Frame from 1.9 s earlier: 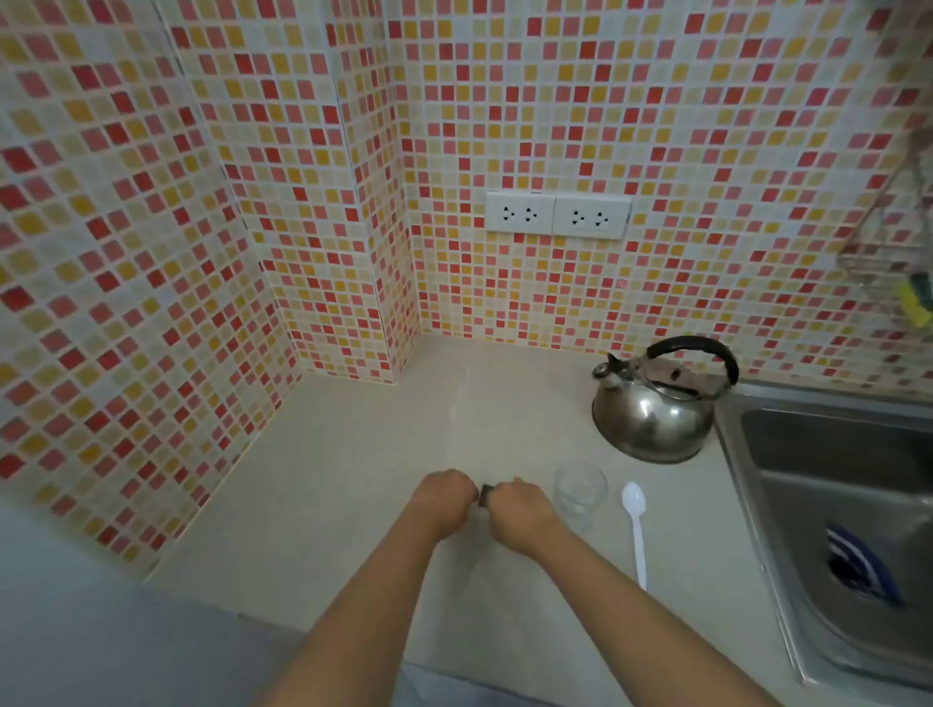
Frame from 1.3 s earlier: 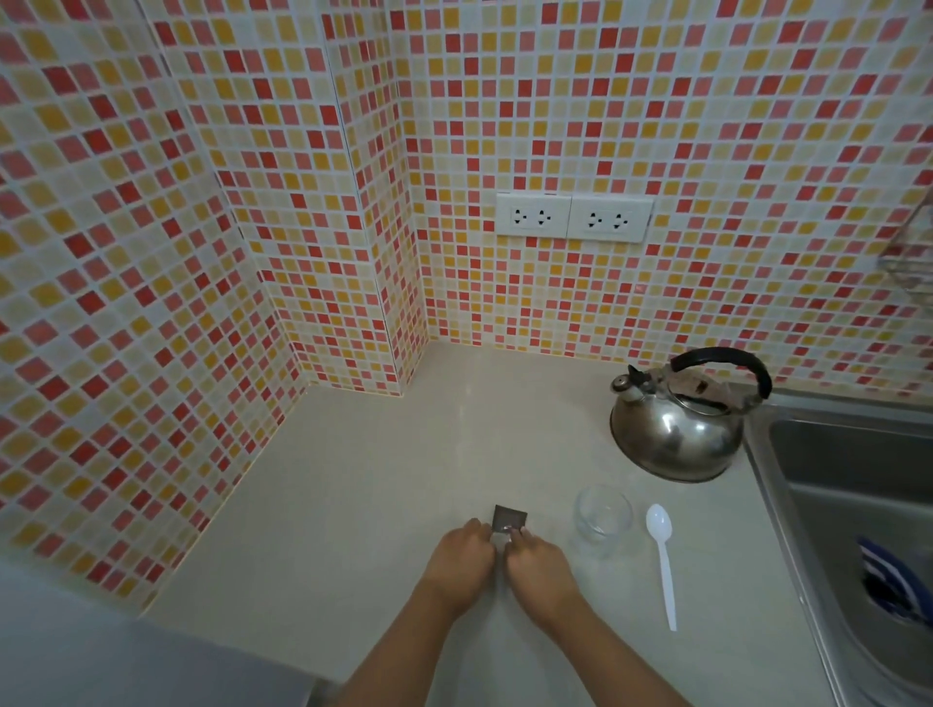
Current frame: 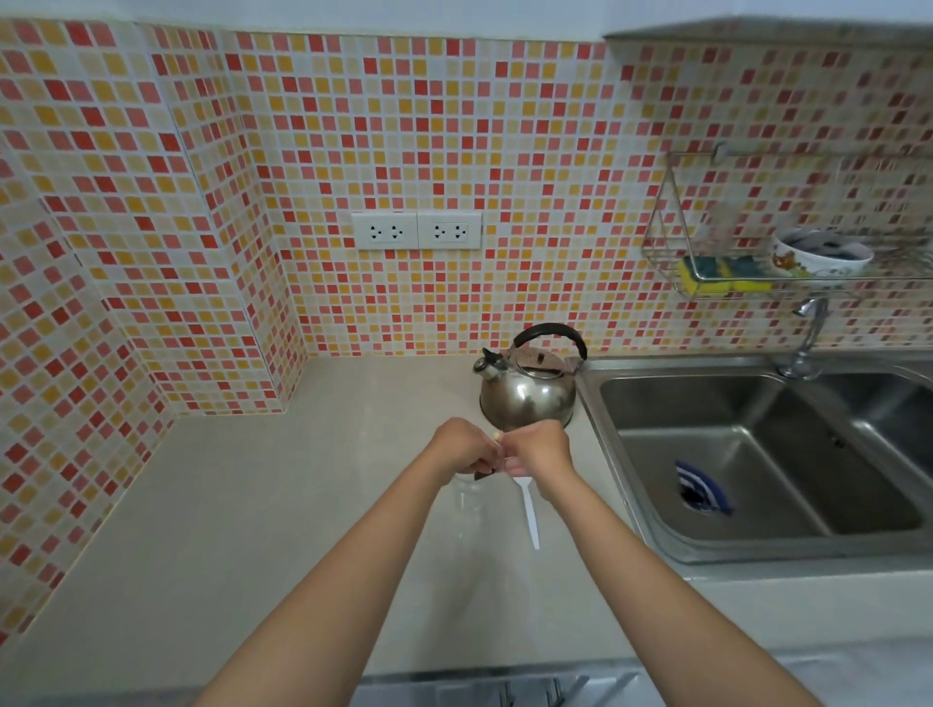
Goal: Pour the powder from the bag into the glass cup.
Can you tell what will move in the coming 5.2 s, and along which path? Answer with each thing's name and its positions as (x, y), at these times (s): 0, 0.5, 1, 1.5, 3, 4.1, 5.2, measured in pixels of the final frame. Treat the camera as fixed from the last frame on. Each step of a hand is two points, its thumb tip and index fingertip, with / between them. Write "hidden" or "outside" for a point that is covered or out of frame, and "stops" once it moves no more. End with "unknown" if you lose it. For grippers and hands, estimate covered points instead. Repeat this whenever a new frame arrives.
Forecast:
small clear plastic powder bag: (485, 469) (466, 463) (475, 466) (477, 462) (473, 434) (438, 457) (455, 434)
white plastic spoon: (529, 509) (529, 509) (529, 509) (529, 509) (529, 509) (527, 496) (500, 423)
left hand: (495, 468)/(497, 467) (482, 443)/(477, 448) (471, 448)/(469, 451) (477, 458)/(480, 460) (490, 443)/(482, 408) (463, 454)/(448, 423) (478, 448)/(470, 414)
right hand: (499, 444)/(501, 455) (487, 437)/(483, 442) (483, 442)/(488, 446) (488, 449)/(495, 450) (476, 425)/(485, 434) (526, 499)/(535, 501) (521, 430)/(512, 424)

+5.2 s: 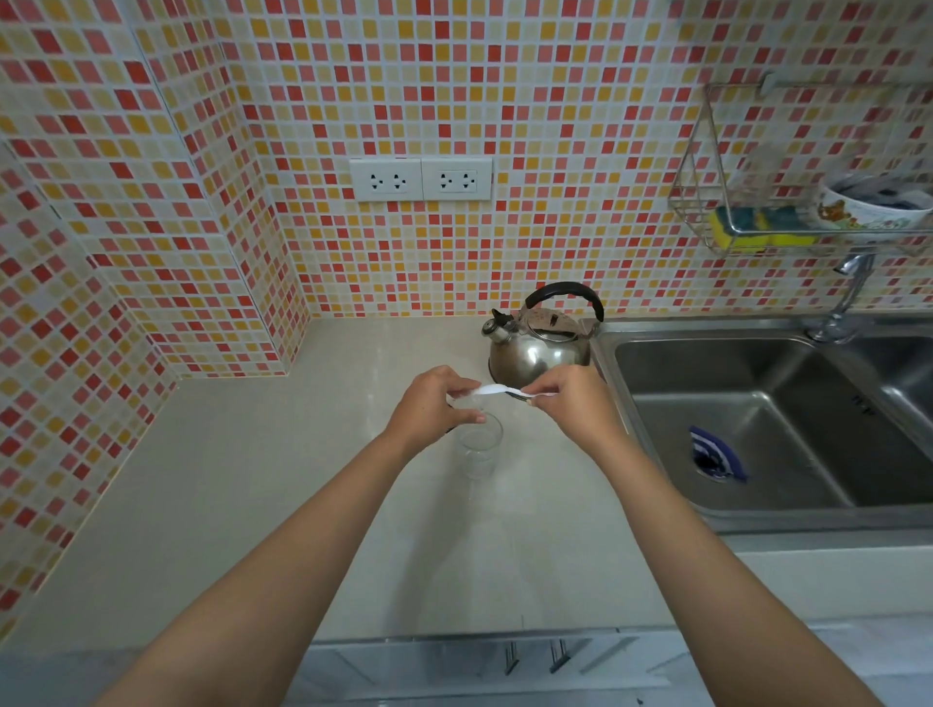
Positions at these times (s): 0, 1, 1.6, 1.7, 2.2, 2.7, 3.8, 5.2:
small clear plastic powder bag: (462, 401) hidden hidden hidden hidden hidden (457, 408) (486, 391)
white plastic spoon: (510, 391) (519, 429) (523, 435) (523, 434) (523, 433) (520, 435) (545, 480) (541, 478)
left hand: (486, 416)/(478, 380) (465, 417)/(474, 412) (476, 415)/(482, 409) (476, 414)/(482, 409) (471, 415)/(478, 409) (463, 417)/(474, 408) (463, 423)/(460, 385) (473, 374)/(470, 372)
right hand: (532, 397)/(522, 391) (537, 445)/(527, 438) (536, 446)/(529, 441) (535, 447)/(529, 442) (539, 446)/(529, 440) (539, 447)/(527, 442) (539, 483)/(553, 491) (491, 378)/(493, 373)

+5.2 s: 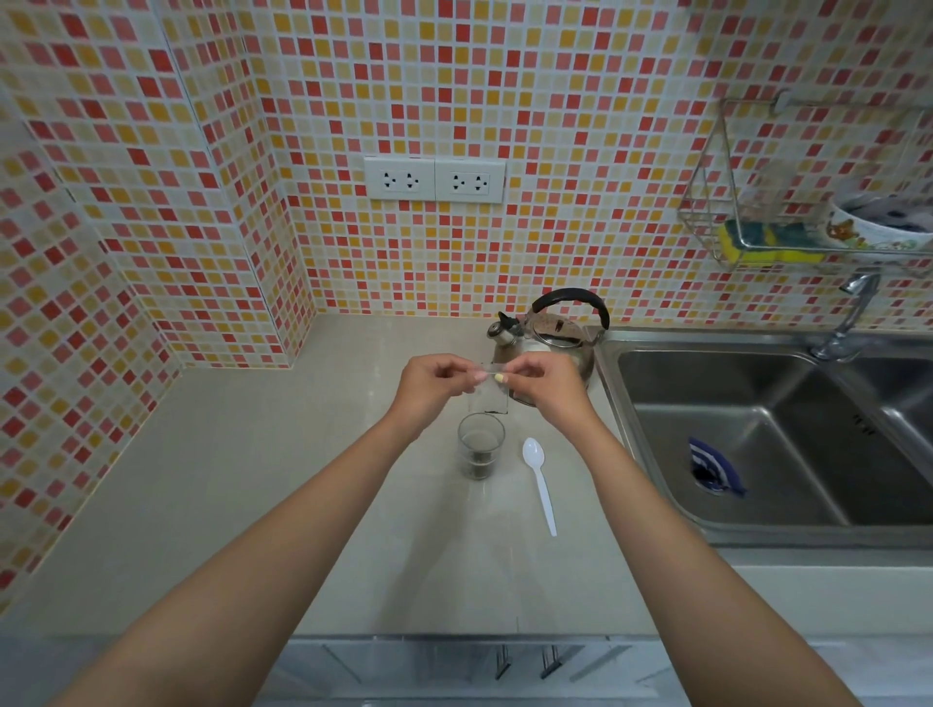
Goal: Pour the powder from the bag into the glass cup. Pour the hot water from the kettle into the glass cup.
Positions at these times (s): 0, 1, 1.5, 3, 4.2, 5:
small clear plastic powder bag: (491, 394) (489, 400) (490, 403) (387, 475) (401, 478) (401, 478)
steel kettle with black handle: (554, 346) (554, 346) (554, 346) (554, 346) (549, 349) (588, 396)
left hand: (479, 376)/(476, 374) (482, 382)/(485, 383) (490, 384)/(490, 387) (378, 445)/(378, 446) (508, 315)/(503, 311) (512, 355)/(506, 339)
right hand: (497, 380)/(499, 375) (501, 386)/(497, 386) (499, 383)/(499, 395) (400, 455)/(407, 452) (559, 304)/(544, 291) (563, 325)/(541, 303)

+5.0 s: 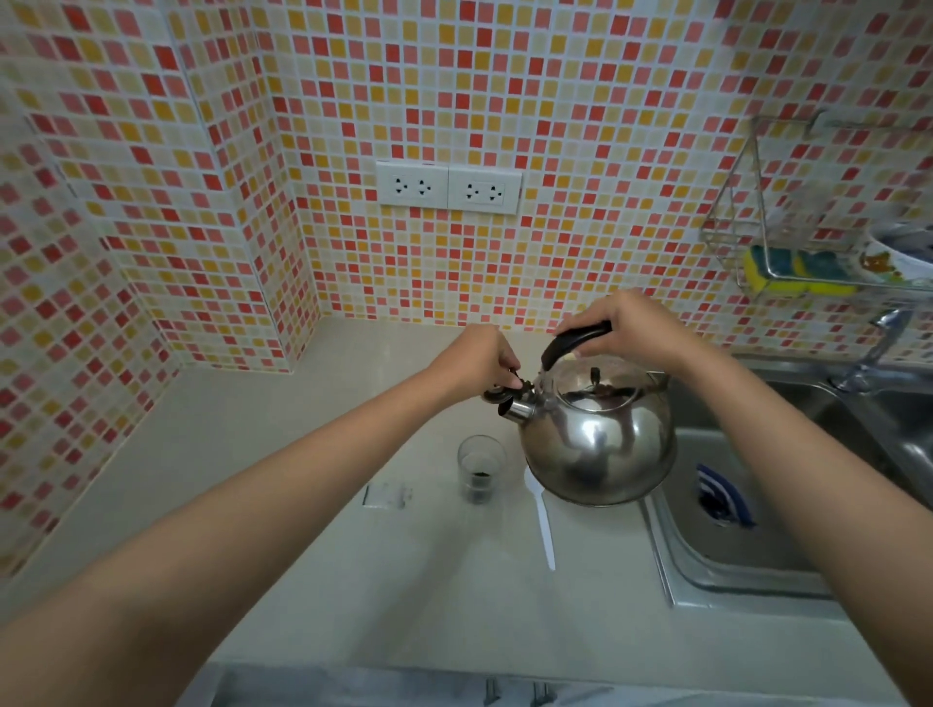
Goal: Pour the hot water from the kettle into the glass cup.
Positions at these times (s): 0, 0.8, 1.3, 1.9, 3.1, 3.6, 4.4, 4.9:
steel kettle with black handle: (596, 430) (595, 460) (597, 463) (597, 462) (600, 467) (602, 468) (603, 467) (592, 459)
left hand: (518, 380)/(512, 362) (500, 418)/(496, 399) (499, 422)/(495, 404) (495, 424)/(493, 406) (495, 429)/(492, 410) (494, 431)/(493, 413) (498, 428)/(494, 410) (495, 416)/(492, 399)
right hand: (574, 353)/(552, 328) (537, 390)/(520, 370) (533, 392)/(516, 379) (528, 392)/(513, 377) (524, 395)/(512, 381) (527, 396)/(513, 383) (529, 396)/(515, 385) (552, 388)/(531, 372)

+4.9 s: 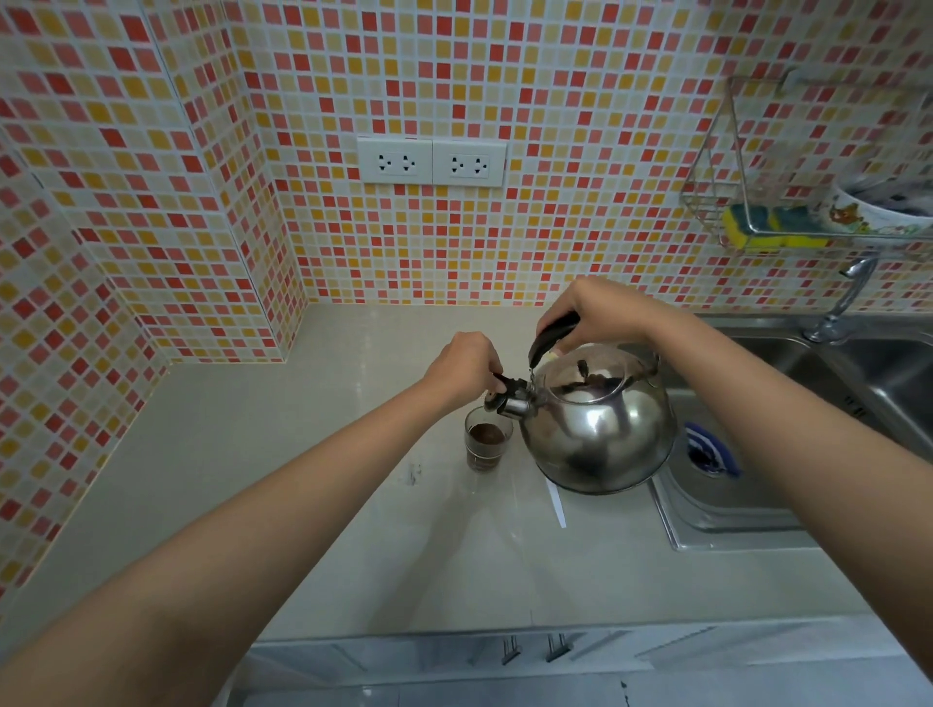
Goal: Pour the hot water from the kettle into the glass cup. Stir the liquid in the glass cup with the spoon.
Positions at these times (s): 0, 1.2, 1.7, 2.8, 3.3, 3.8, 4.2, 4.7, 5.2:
white plastic spoon: (555, 500) (555, 500) (555, 500) (542, 474) (557, 395) (501, 416) (505, 424) (491, 422) (503, 418)
steel kettle with black handle: (598, 418) (555, 351) stops
left hand: (502, 385)/(496, 370) (507, 317)/(498, 302) (512, 329)/(499, 312) (495, 469)/(481, 415) (494, 465)/(480, 417) (493, 463)/(485, 421) (495, 462)/(487, 420) (495, 464)/(491, 426) (495, 464)/(491, 428)
right hand: (556, 353)/(535, 339) (573, 300)/(564, 284) (578, 305)/(565, 290) (547, 497)/(557, 499) (570, 397)/(567, 388) (506, 406)/(502, 421) (506, 411)/(504, 433) (491, 414)/(488, 428) (503, 408)/(502, 420)

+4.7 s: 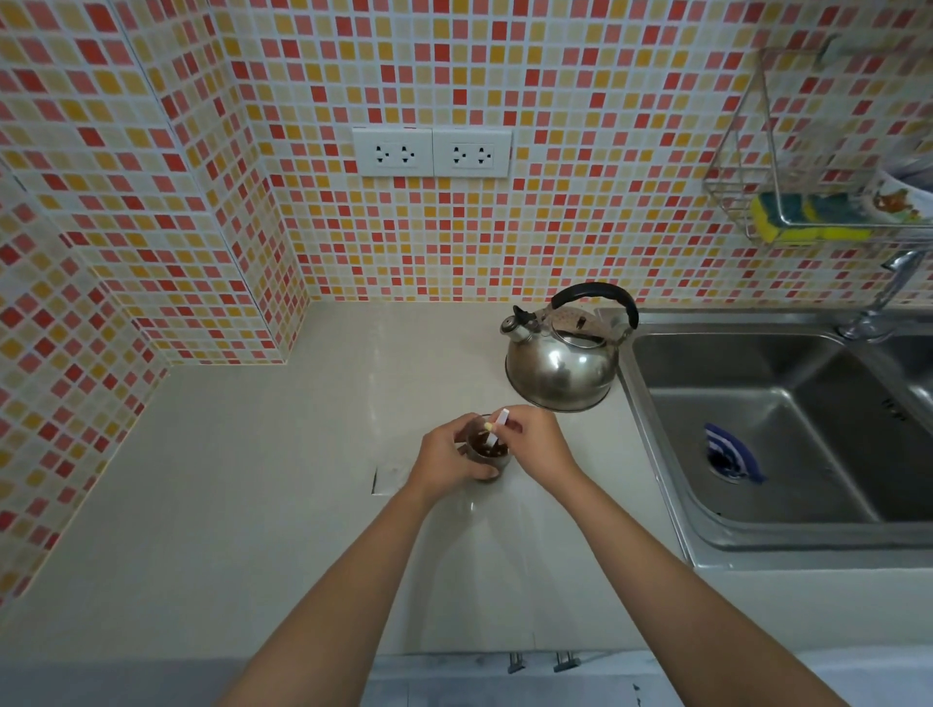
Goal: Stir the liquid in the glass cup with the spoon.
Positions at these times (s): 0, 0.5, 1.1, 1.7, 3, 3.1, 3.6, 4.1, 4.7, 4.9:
right hand: (492, 424)/(490, 439) (506, 417)/(505, 430) (517, 419)/(508, 425) (503, 427)/(499, 441) (500, 419)/(496, 428) (495, 425)/(494, 436) (490, 427)/(483, 434) (501, 423)/(497, 429) (489, 429)/(484, 433) (507, 421)/(503, 426)

